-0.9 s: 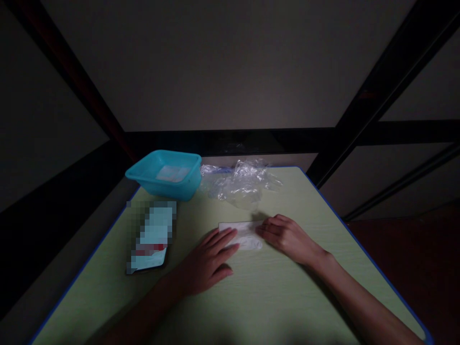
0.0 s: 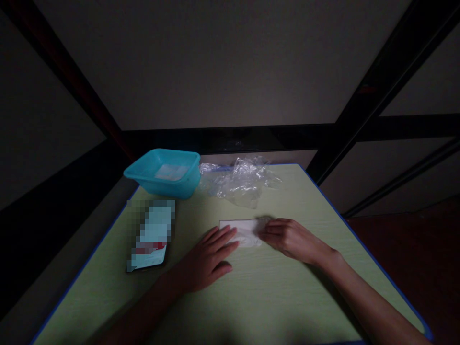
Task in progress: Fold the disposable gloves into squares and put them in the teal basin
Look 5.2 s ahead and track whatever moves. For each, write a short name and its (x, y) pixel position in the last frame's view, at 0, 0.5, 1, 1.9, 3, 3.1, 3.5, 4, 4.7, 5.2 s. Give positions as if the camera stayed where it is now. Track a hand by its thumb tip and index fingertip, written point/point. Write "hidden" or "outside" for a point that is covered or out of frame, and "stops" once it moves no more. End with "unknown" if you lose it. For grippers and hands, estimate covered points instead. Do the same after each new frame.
white disposable glove: (244, 233) (244, 233) (244, 233) (244, 232) (233, 234) (232, 233) (229, 230) (234, 238) (236, 239) (243, 238)
left hand: (229, 267)/(241, 245) (225, 269)/(239, 239) (225, 264)/(239, 240) (220, 230)/(217, 212) (212, 222)/(212, 208) (211, 221)/(212, 207) (216, 219)/(221, 214) (225, 228)/(234, 226) (223, 232)/(231, 229) (230, 240)/(242, 241)
right hand: (263, 239)/(260, 241) (256, 255)/(243, 234) (247, 250)/(251, 245) (250, 262)/(240, 242) (249, 280)/(232, 259) (247, 276)/(232, 255) (238, 274)/(226, 248) (247, 261)/(236, 246) (241, 257)/(237, 246) (256, 268)/(241, 248)

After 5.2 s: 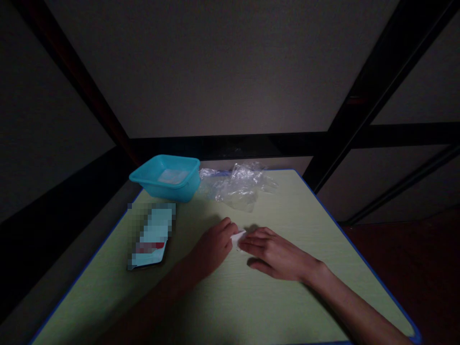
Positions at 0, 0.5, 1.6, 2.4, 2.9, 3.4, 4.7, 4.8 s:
white disposable glove: (236, 239) (239, 232) (230, 240) (241, 235) (240, 234) (239, 237) (240, 255) (240, 254)
left hand: (225, 241)/(237, 242) (236, 247)/(244, 245) (226, 230)/(238, 233) (231, 233)/(230, 238) (232, 236)/(233, 235) (225, 229)/(231, 220) (222, 274)/(234, 240) (221, 278)/(234, 239)
right hand: (249, 268)/(236, 249) (250, 260)/(243, 257) (243, 245)/(242, 249) (246, 230)/(247, 229) (239, 234)/(247, 228) (239, 238)/(247, 231) (243, 249)/(231, 240) (242, 248)/(234, 240)

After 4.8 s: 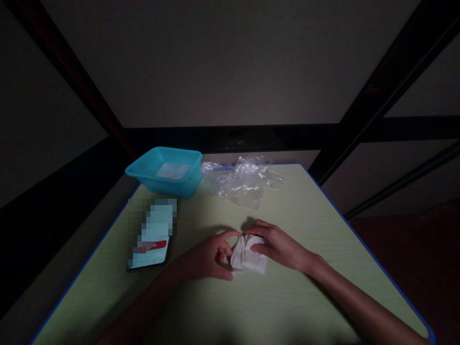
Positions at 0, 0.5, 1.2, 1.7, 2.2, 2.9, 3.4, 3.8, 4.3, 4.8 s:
white disposable glove: (248, 254) (247, 256) (248, 254) (248, 255) (252, 259) (252, 269) (252, 268) (252, 266) (251, 266) (252, 257)
left hand: (229, 279)/(241, 237) (226, 271)/(239, 265) (233, 254)/(237, 257) (241, 244)/(243, 236) (246, 247)/(246, 251) (252, 258)/(258, 265) (247, 255)/(262, 259) (244, 253)/(257, 253) (240, 254)/(251, 243) (245, 253)/(246, 228)
right hand: (250, 248)/(241, 239) (251, 246)/(253, 248) (250, 254)/(255, 257) (254, 256)/(255, 261) (264, 283)/(266, 286) (256, 310)/(261, 310) (254, 307)/(263, 309) (254, 303)/(260, 307) (250, 261)/(245, 262) (246, 252)/(244, 236)

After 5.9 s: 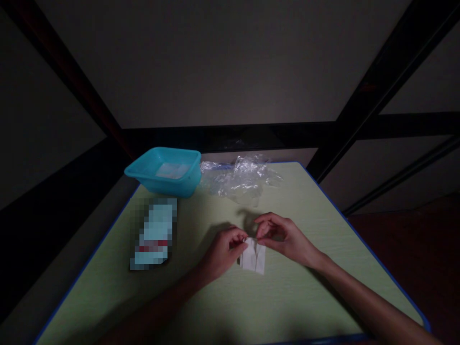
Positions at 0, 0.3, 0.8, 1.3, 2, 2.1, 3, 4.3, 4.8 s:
white disposable glove: (252, 256) (252, 255) (256, 251) (257, 250) (248, 242) (249, 239) (247, 234) (245, 229) (246, 229)
left hand: (246, 245)/(250, 243) (243, 246)/(251, 238) (258, 260)/(267, 258) (257, 272)/(262, 260) (240, 224)/(243, 233) (242, 226)/(241, 225) (239, 233)/(243, 221) (245, 238)/(236, 213) (244, 239)/(237, 211)
right hand: (256, 240)/(254, 225) (254, 246)/(252, 238) (254, 245)/(256, 237) (257, 239)/(256, 230) (256, 234)/(258, 216) (257, 229)/(261, 216) (251, 233)/(251, 227) (251, 242)/(248, 212) (252, 241)/(249, 212)

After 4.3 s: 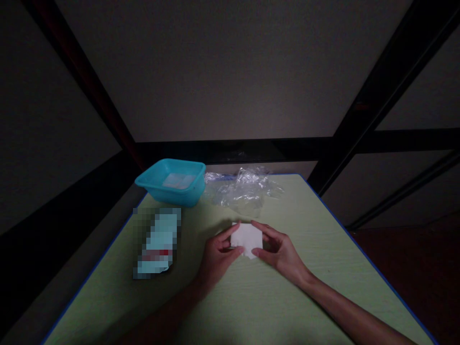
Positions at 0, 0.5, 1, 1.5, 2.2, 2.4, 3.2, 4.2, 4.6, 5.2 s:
white disposable glove: (247, 240) (247, 240) (233, 233) (197, 218) (192, 219) (187, 217) (193, 191) (223, 230) (216, 219) (213, 213)
teal plastic basin: (173, 182) (173, 182) (173, 182) (173, 182) (173, 183) (169, 180) (197, 220) (198, 226) stops
left hand: (246, 249)/(238, 223) (245, 249)/(239, 222) (230, 228)/(233, 228) (197, 213)/(188, 219) (190, 214)/(187, 217) (185, 211)/(180, 214) (195, 185)/(195, 188) (228, 228)/(227, 227) (221, 216)/(220, 215) (221, 210)/(224, 213)
right hand: (252, 252)/(250, 223) (253, 252)/(251, 222) (239, 246)/(235, 218) (213, 190)/(216, 189) (197, 175)/(196, 177) (193, 177)/(197, 178) (238, 214)/(245, 212) (238, 221)/(244, 217) (238, 217)/(244, 216) (239, 217)/(245, 216)

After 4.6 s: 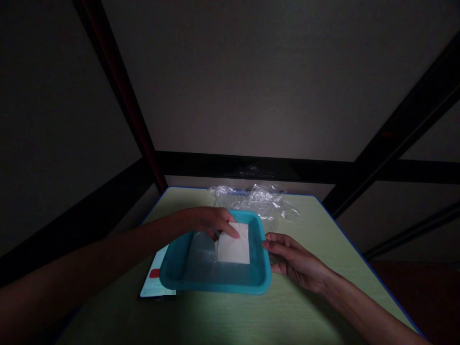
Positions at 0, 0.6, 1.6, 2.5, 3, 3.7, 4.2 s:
white disposable glove: (234, 243) (232, 238) (236, 257) (235, 258) (238, 257) (234, 255) (234, 254)
left hand: (239, 241)/(238, 239) (242, 236)/(243, 239) (240, 269)/(243, 261) (245, 270)/(248, 264) (237, 269)/(246, 257) (234, 254)/(243, 249) (226, 262)/(243, 235)

